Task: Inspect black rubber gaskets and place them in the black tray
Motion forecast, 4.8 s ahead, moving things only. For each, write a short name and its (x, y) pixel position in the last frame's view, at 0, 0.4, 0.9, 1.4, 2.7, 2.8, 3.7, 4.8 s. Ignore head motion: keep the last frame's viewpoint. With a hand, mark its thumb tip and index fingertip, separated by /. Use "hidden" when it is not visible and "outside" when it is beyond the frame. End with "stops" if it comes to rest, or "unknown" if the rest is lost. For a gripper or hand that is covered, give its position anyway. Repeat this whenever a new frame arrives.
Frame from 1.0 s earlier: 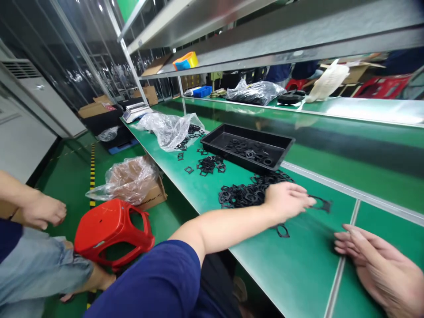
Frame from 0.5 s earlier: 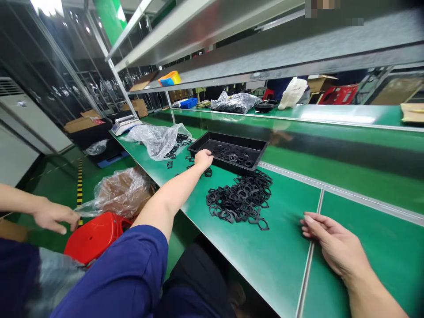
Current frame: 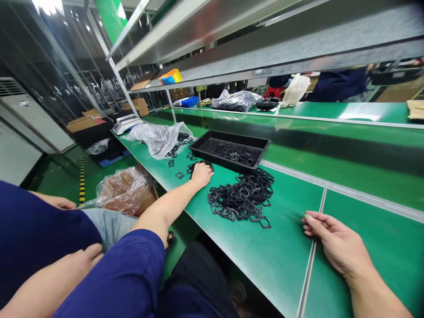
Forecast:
black rubber gasket: (264, 223) (264, 223) (276, 224) (321, 215) (309, 216) (309, 216) (308, 216) (313, 216)
black rubber gasket: hidden hidden hidden (299, 200) (302, 214) (302, 214) (304, 215) (308, 214)
left hand: (214, 173)/(213, 173) (216, 173)/(215, 171) (274, 171)/(276, 165) (309, 210)/(305, 193) (305, 221)/(310, 209) (305, 221)/(310, 210) (308, 224)/(316, 213) (314, 223)/(320, 212)
right hand: (307, 217)/(307, 214) (276, 227)/(271, 219) (285, 223)/(279, 225) (327, 215)/(332, 215) (321, 218)/(321, 215) (320, 217)/(322, 214) (320, 219)/(322, 212) (325, 220)/(327, 212)

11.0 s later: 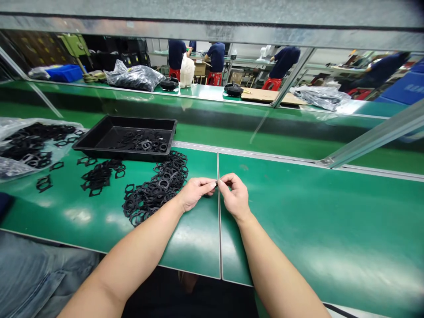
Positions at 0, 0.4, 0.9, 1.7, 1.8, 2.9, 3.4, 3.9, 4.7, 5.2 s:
left hand: (218, 184)/(221, 184) (214, 179)/(217, 174) (216, 182)/(218, 174) (216, 182)/(219, 174) (216, 182)/(219, 174) (213, 177)/(212, 179) (214, 178)/(213, 174) (217, 181)/(214, 178) stops

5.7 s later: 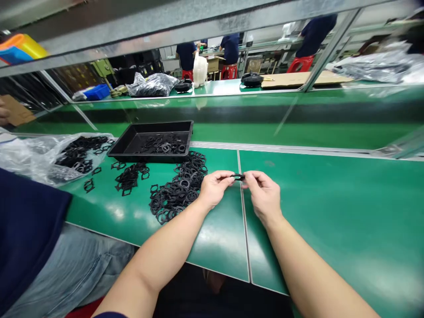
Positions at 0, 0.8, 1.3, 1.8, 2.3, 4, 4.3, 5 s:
black rubber gasket: (238, 178) (232, 180) (233, 185) (235, 184) hidden hidden hidden hidden
left hand: (237, 177)/(235, 175) (236, 177)/(232, 167) (238, 187)/(231, 183) (241, 189)/(229, 183) (153, 139)/(152, 141) (145, 183)/(144, 174) (144, 183)/(141, 173) (149, 177)/(148, 177)
right hand: (247, 175)/(245, 175) (236, 178)/(237, 176) (238, 189)/(236, 180) (237, 188)/(237, 183) (234, 182)/(232, 182) (208, 132)/(209, 134) (181, 129)/(186, 125) (202, 200)/(207, 202)

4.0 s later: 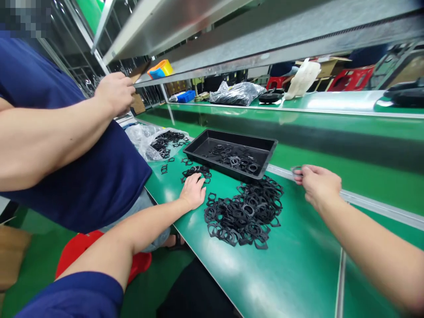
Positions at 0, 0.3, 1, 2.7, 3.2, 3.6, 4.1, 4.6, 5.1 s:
black rubber gasket: (261, 244) (261, 244) (259, 241) hidden (299, 243) (295, 244) (308, 251) (346, 259) (327, 251)
black rubber gasket: hidden hidden hidden hidden hidden (209, 179) (214, 181) (337, 252) (321, 249)
left hand: (204, 189)/(205, 180) (203, 188)/(203, 178) (209, 185)/(207, 184) (211, 190)/(210, 183) (210, 189)/(207, 182) (209, 190)/(209, 181) (214, 182)/(220, 179) (335, 246)/(348, 240) (338, 266)/(341, 252)
right hand: (300, 164)/(300, 166) (267, 154)/(273, 149) (265, 243)/(268, 247) unknown

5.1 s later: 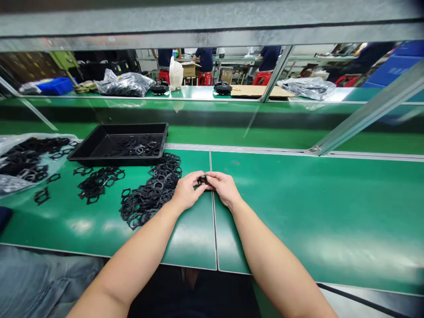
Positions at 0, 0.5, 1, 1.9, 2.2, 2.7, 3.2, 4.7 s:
left hand: (207, 185)/(207, 177) (206, 186)/(207, 177) (206, 187)/(206, 178) (208, 188)/(208, 178) (206, 186)/(208, 177) (202, 175)/(201, 177) stops

